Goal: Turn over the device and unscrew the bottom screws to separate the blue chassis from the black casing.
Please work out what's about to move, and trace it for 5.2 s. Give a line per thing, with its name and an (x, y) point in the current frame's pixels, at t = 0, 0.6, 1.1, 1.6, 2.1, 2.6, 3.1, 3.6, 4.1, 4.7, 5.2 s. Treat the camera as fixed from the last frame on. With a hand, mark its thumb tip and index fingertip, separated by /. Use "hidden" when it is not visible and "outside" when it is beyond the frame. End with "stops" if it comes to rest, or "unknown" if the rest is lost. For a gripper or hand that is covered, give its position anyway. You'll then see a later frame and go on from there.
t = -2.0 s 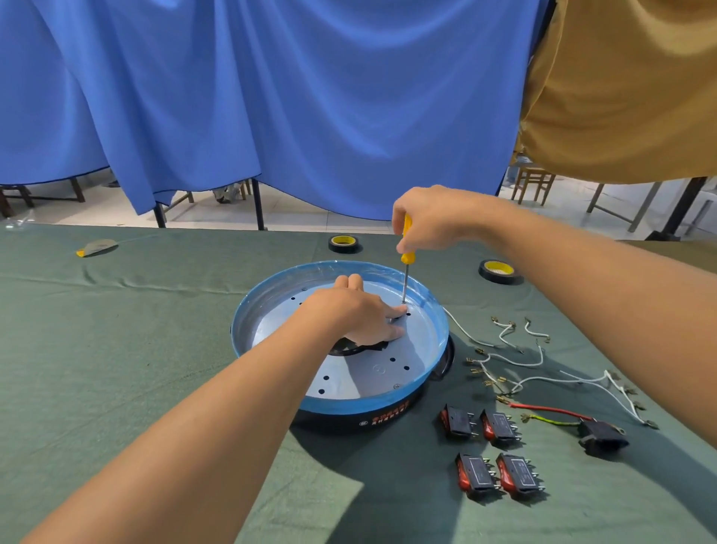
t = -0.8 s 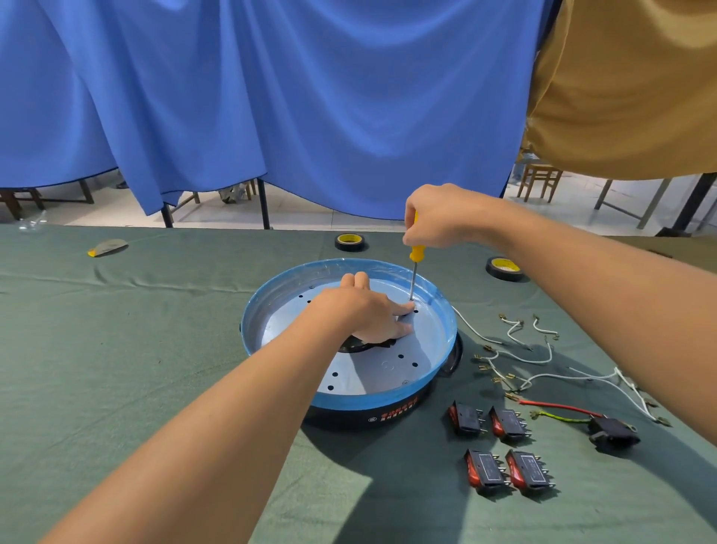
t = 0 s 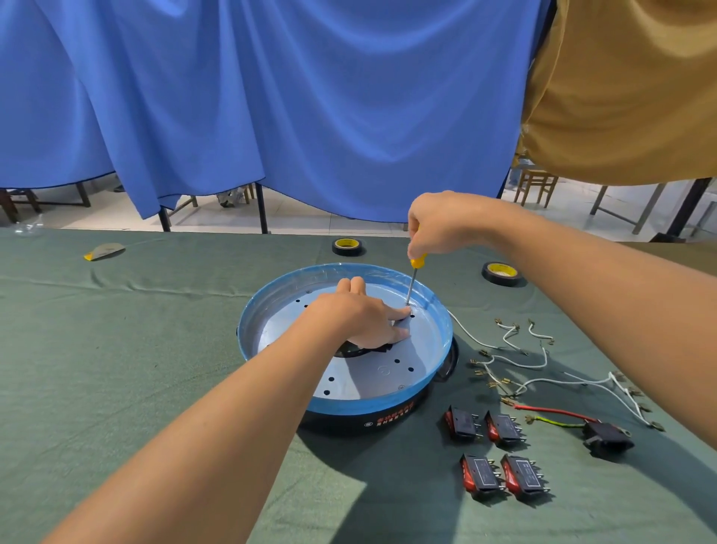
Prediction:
right hand: (411, 253)/(422, 247) (402, 232)/(426, 238) (412, 237)/(424, 236) (405, 239)/(420, 239) (415, 236)/(430, 239) (407, 234)/(424, 237) (419, 233)/(427, 235) (409, 226)/(433, 233) (423, 231)/(432, 234) (421, 233)/(432, 234) (407, 230)/(432, 234)

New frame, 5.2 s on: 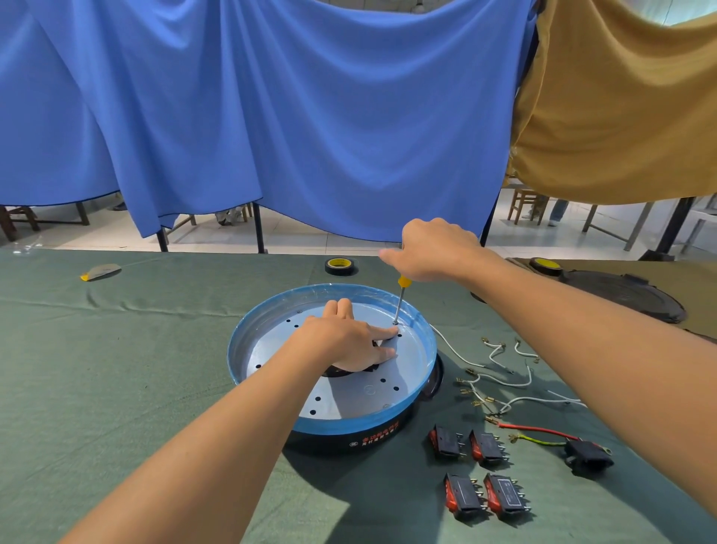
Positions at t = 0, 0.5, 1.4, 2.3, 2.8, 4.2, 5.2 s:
yellow-handled screwdriver: (404, 282) (404, 282) (404, 281) (403, 281) (404, 282) (399, 278) (401, 266)
left hand: (396, 345)/(395, 322) (396, 345)/(396, 322) (397, 344)/(395, 321) (397, 346)/(396, 322) (396, 345)/(395, 322) (396, 339)/(382, 324) (387, 337)/(379, 322)
right hand: (394, 252)/(416, 257) (402, 259)/(408, 260) (405, 255)/(413, 257) (403, 260)/(409, 261) (392, 256)/(415, 258) (389, 261)/(397, 255) (394, 255)/(388, 229)

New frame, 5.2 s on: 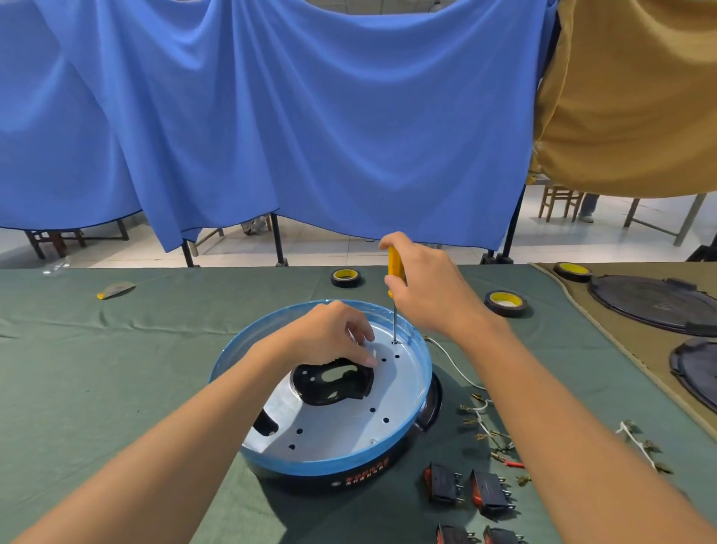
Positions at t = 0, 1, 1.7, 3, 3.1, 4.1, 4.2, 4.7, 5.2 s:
yellow-handled screwdriver: (394, 283) (397, 287) (412, 285) (403, 297) (404, 298) (395, 296) stops
left hand: (381, 359)/(375, 342) (374, 353)/(366, 335) (391, 335)/(389, 326) (397, 336)/(393, 326) (396, 336)/(395, 327) (394, 336)/(393, 336) (393, 334)/(392, 336) (397, 326)/(390, 325) (399, 333)/(380, 332)
right hand: (386, 270)/(379, 243) (379, 273)/(382, 239) (393, 264)/(416, 262) (402, 280)/(407, 275) (385, 280)/(410, 284) (385, 275)/(388, 269) (390, 274)/(389, 263) (395, 271)/(393, 258) (391, 268)/(388, 257)

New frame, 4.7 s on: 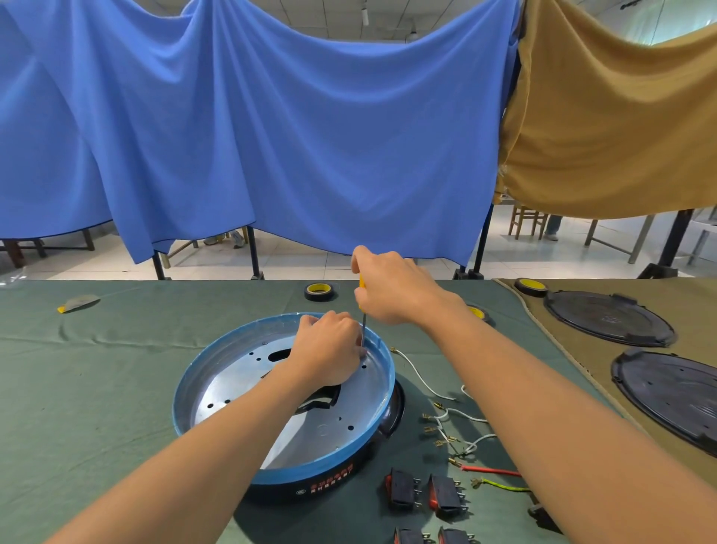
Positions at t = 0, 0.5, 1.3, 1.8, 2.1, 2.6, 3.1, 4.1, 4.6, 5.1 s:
yellow-handled screwdriver: (363, 311) (361, 312) (416, 300) (423, 308) (420, 309) (470, 291) (452, 302) (455, 308) (368, 298) (358, 316)
long metal screw: hidden hidden (370, 358) (372, 344) (374, 336) (376, 320) (415, 301) (458, 349) stops
left hand: (366, 339)/(360, 338) (367, 346)/(349, 344) (360, 348)/(362, 350) (367, 345)/(360, 348) (369, 348)/(350, 350) (368, 301)/(365, 310) (404, 294)/(392, 302) (386, 344)/(352, 308) (351, 366)/(317, 338) (337, 367)/(316, 327)
right hand: (363, 286)/(360, 273) (359, 283)/(356, 273) (418, 277)/(424, 273) (424, 285)/(432, 281) (422, 285)/(430, 282) (456, 259)/(455, 272) (422, 311)/(423, 313) (439, 312)/(450, 325) (362, 271)/(369, 274) (343, 299)/(350, 289)

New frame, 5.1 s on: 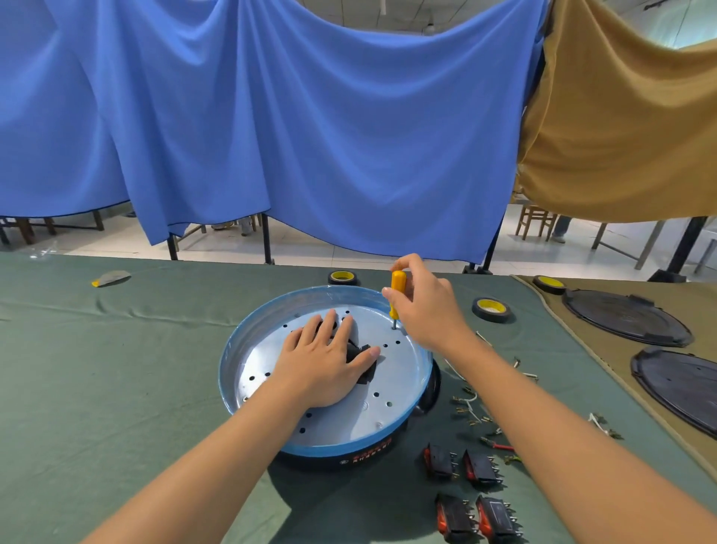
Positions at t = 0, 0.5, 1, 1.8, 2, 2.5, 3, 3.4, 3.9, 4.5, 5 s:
yellow-handled screwdriver: (397, 301) (414, 248) (437, 288) (442, 276) (418, 319) (395, 345) (486, 316) (482, 327) (425, 333) (418, 334) (430, 294)
round device with blue chassis and black casing: (326, 376) (319, 370) (318, 377) (294, 340) (286, 327) (300, 336) (344, 339) (344, 338) (342, 341) (323, 364) (326, 365)
left hand: (375, 348)/(350, 310) (366, 342)/(341, 306) (386, 328)/(348, 310) (356, 366)/(350, 308) (349, 352)/(341, 298) (361, 364)/(356, 308) (401, 378)/(391, 324) (402, 377)/(391, 319) (403, 367)/(358, 343) (399, 406)/(344, 387) (406, 400)/(352, 392)
right hand: (382, 284)/(390, 275) (414, 223)/(417, 213) (431, 261)/(424, 251) (439, 283)/(436, 273) (423, 331)/(413, 324) (399, 350)/(404, 344) (476, 336)/(479, 335) (474, 338)/(478, 336) (398, 336)/(422, 356) (416, 348)/(422, 351) (421, 310)/(427, 311)

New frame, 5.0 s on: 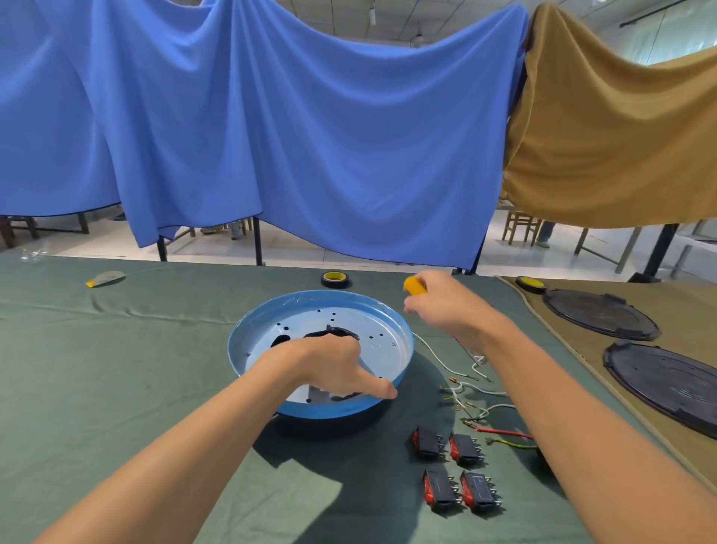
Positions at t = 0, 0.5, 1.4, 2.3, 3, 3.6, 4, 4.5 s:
yellow-handled screwdriver: (418, 289) (416, 282) (403, 290) (405, 295) stops
left hand: (395, 387)/(345, 382) (400, 357)/(374, 326) (396, 367)/(392, 334) stops
right hand: (409, 305)/(415, 306) (411, 259)/(415, 239) (393, 271)/(399, 253) (396, 272)/(396, 269) (387, 273)/(395, 257) (402, 276)/(401, 257) (401, 272)/(398, 261) (405, 265)/(399, 256)

